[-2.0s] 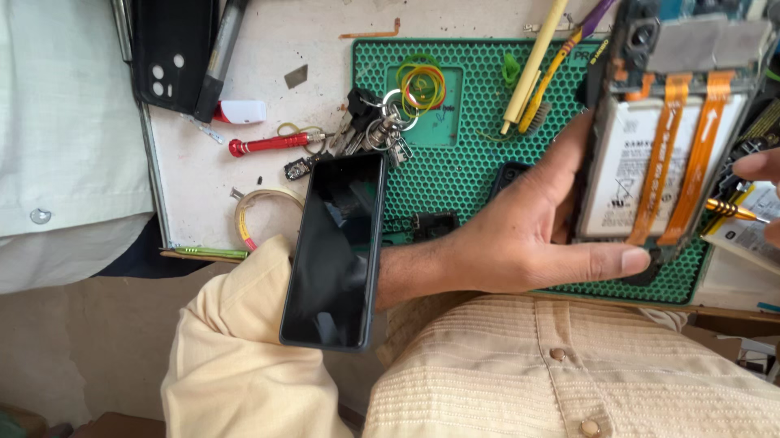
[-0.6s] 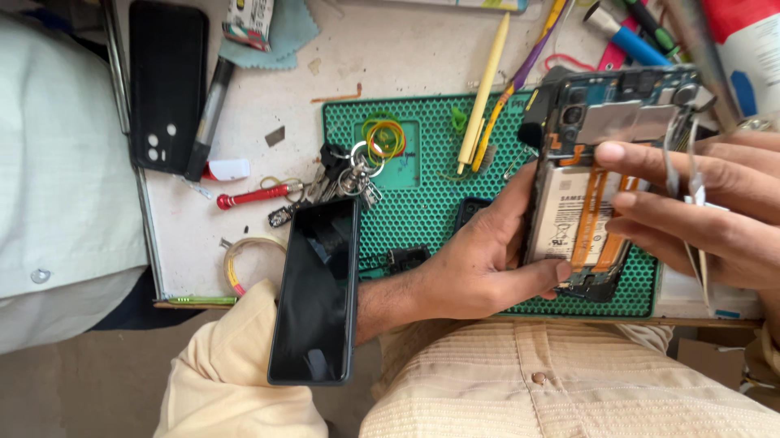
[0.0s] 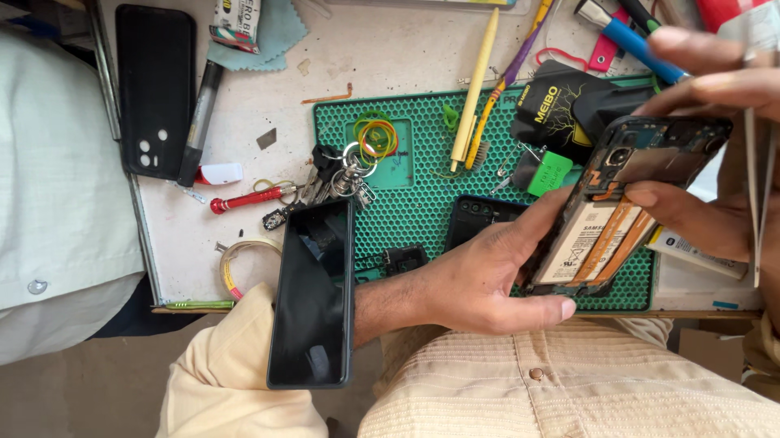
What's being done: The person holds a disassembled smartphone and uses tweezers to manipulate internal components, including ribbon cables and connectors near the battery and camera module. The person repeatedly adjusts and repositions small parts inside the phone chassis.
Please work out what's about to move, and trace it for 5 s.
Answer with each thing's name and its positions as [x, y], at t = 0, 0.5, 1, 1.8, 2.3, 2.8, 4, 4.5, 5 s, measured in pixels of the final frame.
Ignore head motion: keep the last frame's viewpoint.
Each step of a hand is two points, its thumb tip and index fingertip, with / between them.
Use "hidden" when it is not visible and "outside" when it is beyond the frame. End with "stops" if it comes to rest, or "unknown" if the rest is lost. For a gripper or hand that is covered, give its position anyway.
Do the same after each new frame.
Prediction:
disassembled Samsung smartphone: [622, 204] [615, 209] [609, 211] [593, 178] [592, 183] [575, 163] [565, 149] [574, 153] [572, 154]
curved metal tweezers: [756, 164] [729, 121] [712, 162] [714, 133] [720, 137] [761, 135] [721, 115] [708, 133] [702, 145]
left hand: [564, 311]/[580, 184] [556, 322]/[578, 191] [555, 328]/[577, 192] [547, 295]/[547, 174] [546, 289]/[549, 178] [541, 264]/[535, 157] [538, 249]/[529, 136] [547, 260]/[537, 151] [548, 260]/[534, 150]
right hand: [638, 182]/[694, 84] [633, 187]/[665, 112] [611, 192]/[637, 114] [630, 160]/[650, 74] [622, 162]/[651, 90] [670, 138]/[707, 50] [739, 127]/[725, 115] [704, 155]/[708, 126] [681, 161]/[690, 134]

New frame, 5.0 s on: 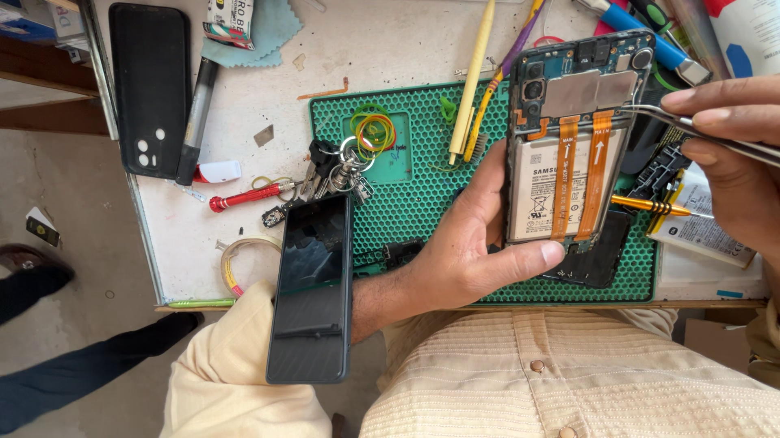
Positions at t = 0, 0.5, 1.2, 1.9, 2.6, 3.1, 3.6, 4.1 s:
disassembled Samsung smartphone: [574, 145] [575, 144] [581, 150] [592, 175] [616, 239] [635, 254] [626, 244] [624, 251]
curved metal tweezers: [707, 133] [709, 122] [713, 136] [715, 178] [723, 181] [718, 210] [713, 237] [705, 242]
left hand: [551, 252]/[536, 141] [555, 257]/[537, 139] [557, 262]/[543, 147] [537, 248]/[537, 168] [610, 238]/[613, 187] [618, 274]/[628, 197] [614, 264]/[618, 192] [612, 268]/[610, 196]
right hand: [686, 150]/[695, 122] [691, 141]/[703, 108] [708, 160]/[717, 127] [724, 204]/[698, 173] [722, 217]/[719, 191] unknown

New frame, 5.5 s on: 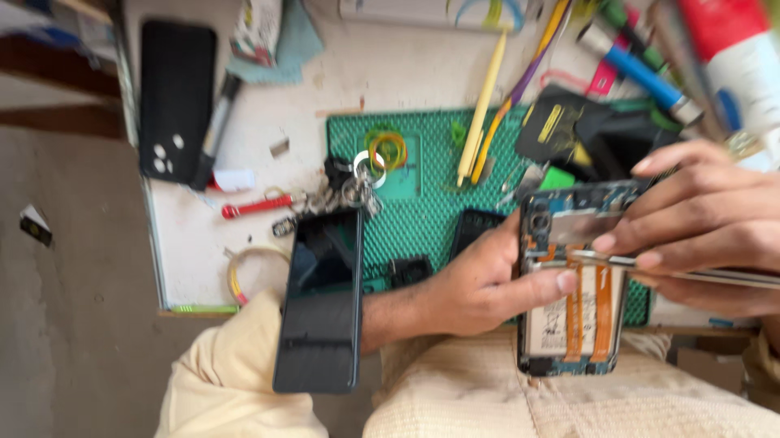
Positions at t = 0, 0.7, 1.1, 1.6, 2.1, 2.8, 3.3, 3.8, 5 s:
disassembled Samsung smartphone: [575, 280] [555, 271] [558, 267] [569, 263] [569, 264] [570, 266] [568, 266] [563, 265] [560, 267]
curved metal tweezers: [680, 269] [666, 253] [670, 249] [677, 248] [673, 253] [674, 254] [676, 255] [680, 253] [684, 247]
left hand: [566, 285]/[577, 232] [547, 265]/[568, 216] [552, 263]/[569, 216] [565, 274]/[577, 213] [561, 276]/[573, 211] [562, 278]/[575, 214] [563, 279]/[574, 215] [558, 275]/[573, 212] [556, 272]/[571, 216]
right hand: [634, 268]/[656, 257] [600, 254]/[617, 240] [613, 248]/[637, 236] [631, 253]/[660, 237] [619, 257]/[649, 239] [624, 256]/[649, 242] [629, 261]/[654, 244] [619, 251]/[650, 238] [622, 246]/[654, 238]

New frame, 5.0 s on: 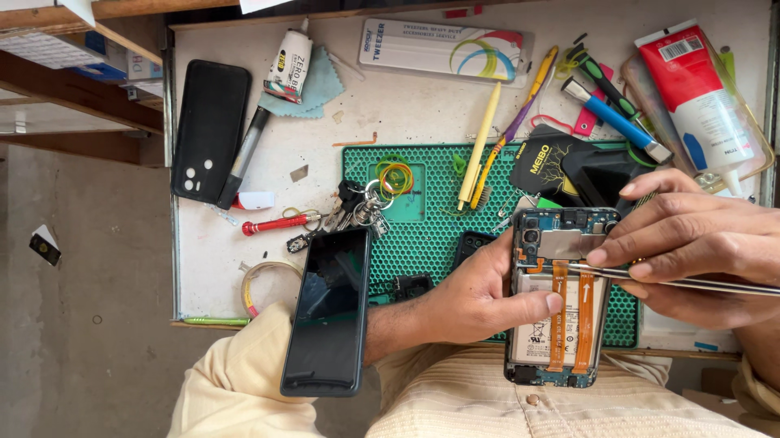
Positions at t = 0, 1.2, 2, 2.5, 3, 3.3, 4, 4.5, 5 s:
curved metal tweezers: [676, 281] [676, 288] [674, 289] [674, 287] [676, 286] [677, 285] [690, 247] [678, 254] [675, 255]
right hand: [618, 279]/[647, 271] [614, 282]/[636, 272] [614, 285]/[640, 275] [617, 285]/[640, 273] [621, 284]/[642, 273] [628, 280]/[653, 272] [646, 250]/[664, 229] [636, 261]/[650, 234] [631, 257]/[646, 231]

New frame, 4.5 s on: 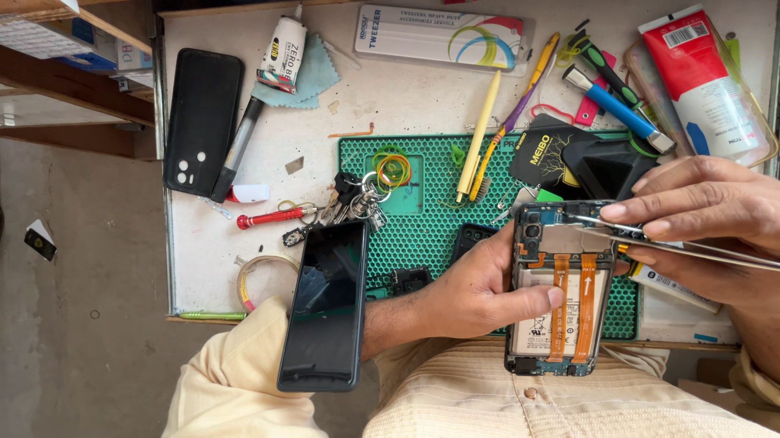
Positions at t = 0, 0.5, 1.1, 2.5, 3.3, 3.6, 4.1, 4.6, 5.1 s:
disassembled Samsung smartphone: [559, 288] [559, 290] [557, 291] [534, 211] [576, 160] [568, 171] [566, 179] stops
curved metal tweezers: [676, 246] [674, 247] [670, 248] [601, 251] [709, 152] [703, 167] stops
left hand: [554, 299]/[567, 235] [554, 300]/[570, 240] [552, 302]/[567, 238] [528, 271]/[510, 155] [519, 225]/[509, 148] [511, 216]/[521, 180] [509, 217]/[522, 179] [513, 221]/[526, 183] [512, 223]/[525, 185]
right hand: [634, 253]/[649, 226] [630, 249]/[645, 223] [627, 250]/[644, 227] [558, 306]/[565, 229] [624, 208]/[639, 162] [637, 202]/[628, 161] [645, 202]/[625, 169] stops

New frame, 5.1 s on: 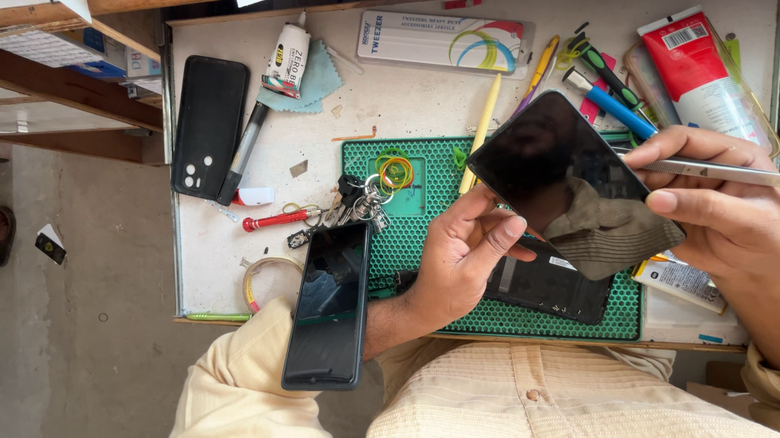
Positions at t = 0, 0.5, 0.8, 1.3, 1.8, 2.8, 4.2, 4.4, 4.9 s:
disassembled Samsung smartphone: [574, 184] [574, 184] [576, 183] [576, 182] [559, 183] [556, 286] [546, 287] [547, 287] [540, 286]
curved metal tweezers: [707, 169] [706, 169] [707, 169] [706, 168] [691, 241] [722, 209] [697, 248] stops
left hand: [516, 224]/[528, 186] [517, 224]/[530, 190] [518, 225]/[529, 189] [518, 219]/[521, 186] [532, 235]/[516, 178] [507, 247]/[587, 251] [505, 258]/[570, 188] [503, 258]/[570, 189] [501, 252]/[567, 188]
right hand: [652, 202]/[632, 165] [647, 201]/[638, 172] [651, 202]/[637, 168] [653, 202]/[637, 162] [602, 236]/[615, 187] [765, 243]/[736, 206] [674, 249]/[684, 236] [674, 248]/[689, 232] [662, 248]/[679, 224]

